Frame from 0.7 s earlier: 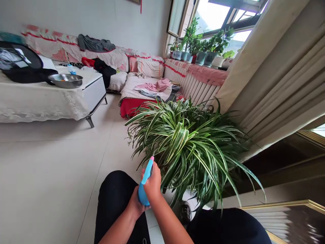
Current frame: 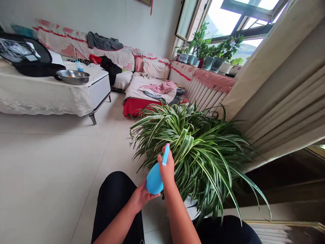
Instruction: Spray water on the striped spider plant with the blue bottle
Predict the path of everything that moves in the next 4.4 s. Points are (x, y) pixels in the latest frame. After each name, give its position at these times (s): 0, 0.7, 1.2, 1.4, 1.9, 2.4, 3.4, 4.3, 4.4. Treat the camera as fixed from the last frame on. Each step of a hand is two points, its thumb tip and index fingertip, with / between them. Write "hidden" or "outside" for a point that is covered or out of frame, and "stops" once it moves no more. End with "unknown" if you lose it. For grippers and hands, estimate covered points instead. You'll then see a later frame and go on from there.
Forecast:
blue spray bottle with pink nozzle: (157, 175) (160, 160) (159, 157) (159, 157) (168, 169) (177, 181) (220, 215) (184, 201) (178, 204)
left hand: (147, 178)/(155, 178) (152, 164)/(158, 164) (152, 164)/(157, 161) (151, 163)/(156, 161) (159, 169)/(164, 170) (167, 178)/(170, 178) unknown
right hand: (159, 155)/(164, 145) (162, 142)/(162, 139) (161, 138)/(160, 136) (160, 139)/(159, 137) (171, 152)/(172, 147) (183, 165)/(185, 153) (229, 241)/(232, 214) (206, 234)/(183, 212) (205, 234)/(178, 214)

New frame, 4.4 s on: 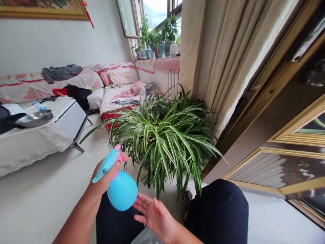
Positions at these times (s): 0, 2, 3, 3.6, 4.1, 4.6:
blue spray bottle with pink nozzle: (120, 186) (175, 219) (205, 214) (209, 212) stops
left hand: (121, 160)/(126, 157) (180, 222)/(182, 203) unknown
right hand: (155, 199)/(137, 194) (188, 219)/(184, 195) (201, 208)/(200, 179) (206, 196)/(204, 191) (207, 198)/(202, 181) (208, 200)/(204, 175)

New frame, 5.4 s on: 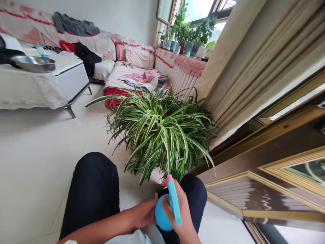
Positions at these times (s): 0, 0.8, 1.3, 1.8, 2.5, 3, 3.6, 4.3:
blue spray bottle with pink nozzle: (167, 209) (122, 204) (125, 198) (125, 191) (124, 186) (122, 190) (127, 187) (135, 188)
right hand: (165, 198)/(162, 187) (127, 186)/(132, 179) (118, 195)/(129, 177) (115, 201)/(130, 167) (135, 176)/(122, 182) (134, 179)/(120, 187) (136, 180)/(122, 187) (140, 181)/(125, 188)

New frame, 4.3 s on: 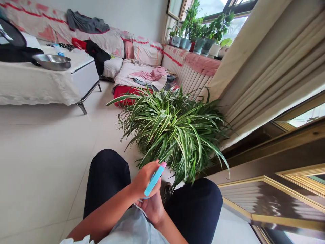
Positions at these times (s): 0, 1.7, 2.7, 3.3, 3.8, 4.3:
blue spray bottle with pink nozzle: (152, 185) (178, 206) (188, 210) (210, 205) (222, 194) (225, 192)
left hand: (159, 178)/(163, 175) (175, 201)/(184, 193) (175, 193)/(185, 214) (163, 204)/(162, 202) (158, 209)/(154, 214) (159, 211)/(154, 211)
right hand: (154, 179)/(141, 184) (175, 199)/(185, 185) (196, 197)/(195, 183) (222, 192)/(224, 180) (225, 185)/(221, 170) (234, 173)/(230, 165)

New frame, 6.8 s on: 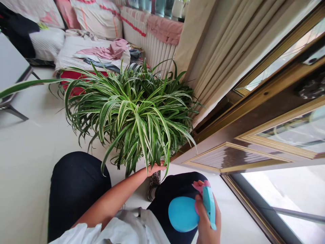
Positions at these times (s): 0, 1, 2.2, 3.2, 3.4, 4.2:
blue spray bottle with pink nozzle: (188, 212) hidden (185, 222) (165, 208) (163, 202) (161, 189)
left hand: (167, 163)/(168, 162) (159, 154)/(168, 155) (155, 168)/(156, 163) (139, 170)/(139, 170) (139, 170)/(140, 170) (135, 166)/(138, 166)

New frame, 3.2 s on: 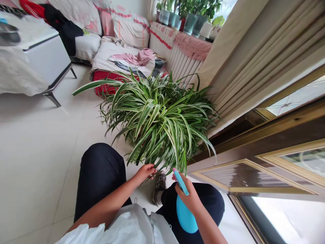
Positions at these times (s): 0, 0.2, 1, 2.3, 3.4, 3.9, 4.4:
blue spray bottle with pink nozzle: (185, 209) (182, 203) (179, 191) (178, 215) (172, 225) (158, 190) (150, 176)
left hand: (157, 169)/(157, 169) (157, 169)/(157, 169) (154, 165)/(155, 165) (158, 176)/(161, 172) (152, 176)/(158, 166) (151, 173)/(154, 176) (142, 167)/(155, 176)
right hand: (177, 185)/(172, 178) (175, 183)/(169, 176) (169, 171)/(166, 169) (171, 196)/(163, 183) (162, 203)/(155, 198) (164, 179)/(164, 163) (156, 161)/(161, 150)

